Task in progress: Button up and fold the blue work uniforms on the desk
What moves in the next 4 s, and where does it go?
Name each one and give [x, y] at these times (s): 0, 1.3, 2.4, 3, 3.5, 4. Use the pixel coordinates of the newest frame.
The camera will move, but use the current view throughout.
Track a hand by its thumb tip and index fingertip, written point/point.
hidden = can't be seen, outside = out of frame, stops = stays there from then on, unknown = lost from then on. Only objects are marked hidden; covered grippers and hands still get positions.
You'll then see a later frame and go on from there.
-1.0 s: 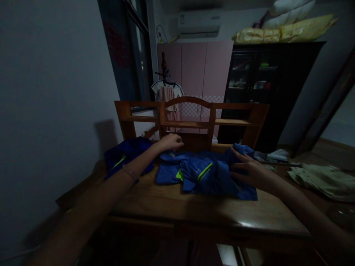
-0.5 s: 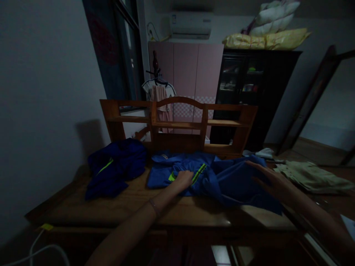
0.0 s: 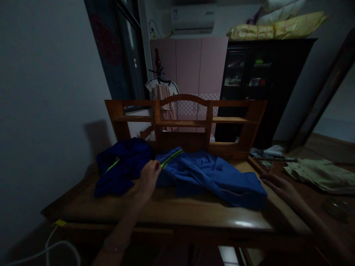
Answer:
blue short-sleeved work shirt with neon stripe: [206, 177] [136, 203] hidden hidden [192, 177] [191, 183]
left hand: [159, 166]/[160, 166] [91, 126]/[91, 128] unknown
right hand: [265, 183]/[260, 177] [176, 181]/[176, 176] unknown

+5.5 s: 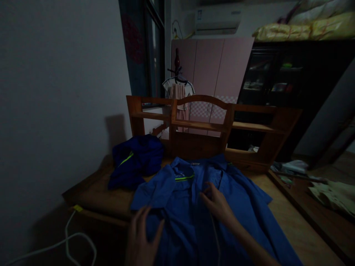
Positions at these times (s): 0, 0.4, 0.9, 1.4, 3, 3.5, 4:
blue short-sleeved work shirt with neon stripe: [208, 214] [207, 212] [187, 200] [175, 200] [175, 208] [174, 205] [177, 202]
left hand: [165, 221]/[155, 206] [147, 186]/[146, 185] unknown
right hand: [202, 192]/[203, 182] [181, 173]/[184, 159] [193, 136]/[190, 138] [190, 156]/[192, 151] [191, 161]/[191, 152] [211, 174]/[216, 175] [217, 178]/[223, 182]

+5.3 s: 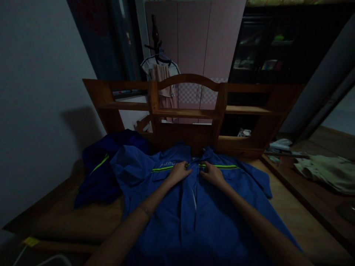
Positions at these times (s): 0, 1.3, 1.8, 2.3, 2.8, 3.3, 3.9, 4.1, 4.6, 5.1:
left hand: [191, 171]/[189, 165] [195, 163]/[197, 162] [201, 162]/[200, 162] [200, 165]/[197, 162] [202, 166]/[199, 160] [200, 167]/[200, 162] [200, 174]/[197, 173] [200, 175]/[199, 173] [203, 176]/[202, 176] [203, 174]/[203, 179]
right hand: [202, 172]/[202, 164] [203, 164]/[198, 162] stops

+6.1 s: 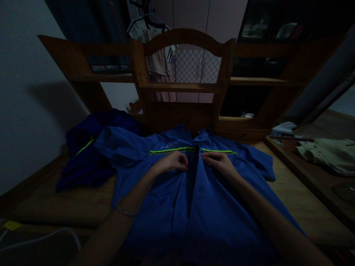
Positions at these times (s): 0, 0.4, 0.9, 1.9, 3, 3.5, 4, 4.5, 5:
left hand: [187, 170]/[187, 167] [195, 162]/[199, 160] [199, 164]/[199, 160] [198, 162]/[196, 160] [197, 162]/[194, 161] [196, 162]/[195, 159] [197, 161]/[195, 156] [200, 164]/[198, 155] [197, 162]/[201, 159]
right hand: [204, 158]/[201, 156] [203, 159]/[200, 158] [205, 161]/[202, 161] [199, 167]/[200, 163] [199, 167]/[198, 162] [200, 163]/[198, 160] [201, 162]/[200, 159] stops

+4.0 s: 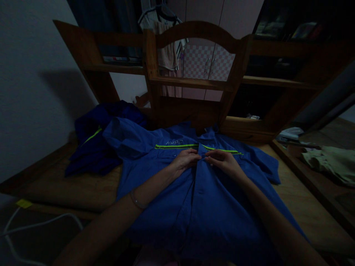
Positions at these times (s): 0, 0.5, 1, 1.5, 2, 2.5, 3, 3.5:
left hand: [202, 158]/[200, 153] [205, 161]/[203, 152] [203, 159]/[207, 156] [205, 160]/[205, 157] [207, 162]/[205, 158] [205, 160]/[204, 157] stops

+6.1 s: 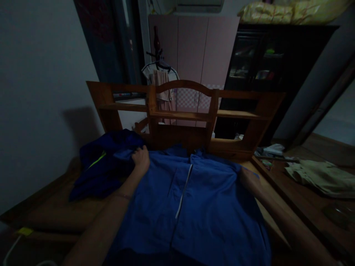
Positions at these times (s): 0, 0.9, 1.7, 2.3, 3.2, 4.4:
left hand: [146, 152]/[146, 150] [187, 177]/[187, 177] [185, 170]/[189, 170] [186, 186]/[190, 181] [190, 183]/[190, 181] [191, 178]/[192, 176]
right hand: [244, 174]/[242, 173] [198, 185]/[193, 190] [201, 191]/[195, 193] [200, 192]/[196, 196] [200, 176]/[196, 171] [197, 177]/[194, 176]

